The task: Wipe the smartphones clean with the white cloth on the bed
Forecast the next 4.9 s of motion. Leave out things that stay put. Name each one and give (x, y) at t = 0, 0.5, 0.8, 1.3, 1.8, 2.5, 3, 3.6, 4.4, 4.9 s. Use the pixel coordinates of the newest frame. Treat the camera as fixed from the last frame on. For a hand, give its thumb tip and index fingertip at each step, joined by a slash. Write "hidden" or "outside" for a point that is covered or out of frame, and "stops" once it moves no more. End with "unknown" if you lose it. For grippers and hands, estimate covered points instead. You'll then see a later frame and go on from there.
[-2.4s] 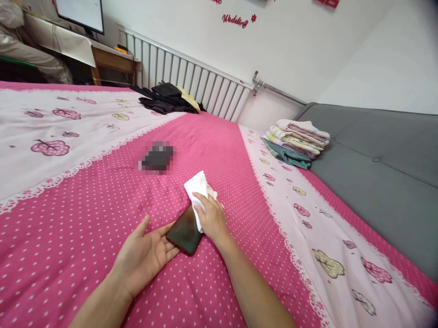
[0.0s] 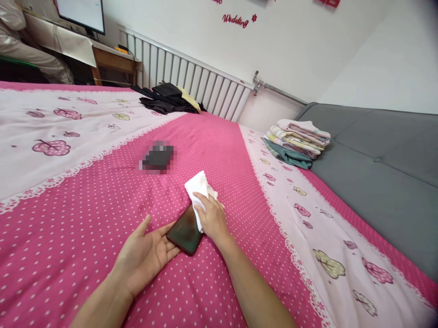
white cloth: (200, 193) (200, 193) (200, 193) (200, 193) (200, 193) (200, 193) (200, 193) (184, 198) (189, 197) (202, 193)
right hand: (197, 205)/(194, 193) (197, 205)/(194, 194) (197, 205)/(194, 193) (197, 205)/(194, 193) (197, 205)/(194, 193) (197, 205)/(193, 193) (197, 205)/(194, 193) (180, 217)/(176, 204) (186, 211)/(180, 200) (200, 206)/(194, 195)

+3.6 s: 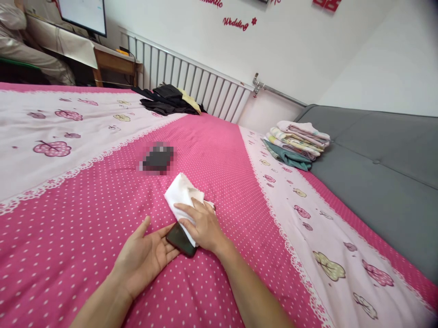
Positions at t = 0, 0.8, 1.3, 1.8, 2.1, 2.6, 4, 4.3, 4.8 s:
white cloth: (183, 200) (189, 199) (202, 195) (178, 203) (162, 210) (163, 209) (202, 193) stops
left hand: (158, 218)/(180, 224) (155, 216)/(182, 224) (155, 216)/(183, 225) (156, 217)/(181, 223) (152, 219)/(175, 215) (155, 219)/(176, 216) (156, 216)/(182, 223) stops
right hand: (180, 219)/(175, 205) (185, 213)/(180, 202) (200, 207)/(194, 196) (174, 224)/(168, 212) (156, 245)/(148, 229) (159, 238)/(152, 225) (200, 206)/(195, 195) stops

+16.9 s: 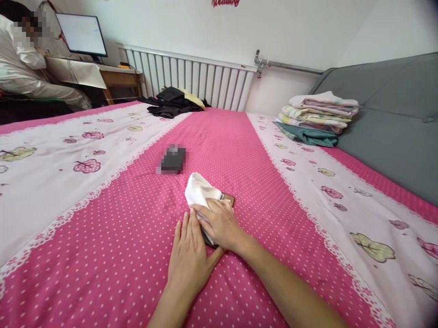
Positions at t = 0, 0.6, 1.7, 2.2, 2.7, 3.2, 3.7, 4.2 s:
white cloth: (202, 197) (223, 185) (228, 184) stops
right hand: (199, 218)/(192, 207) (220, 198)/(216, 187) (225, 197)/(222, 186) stops

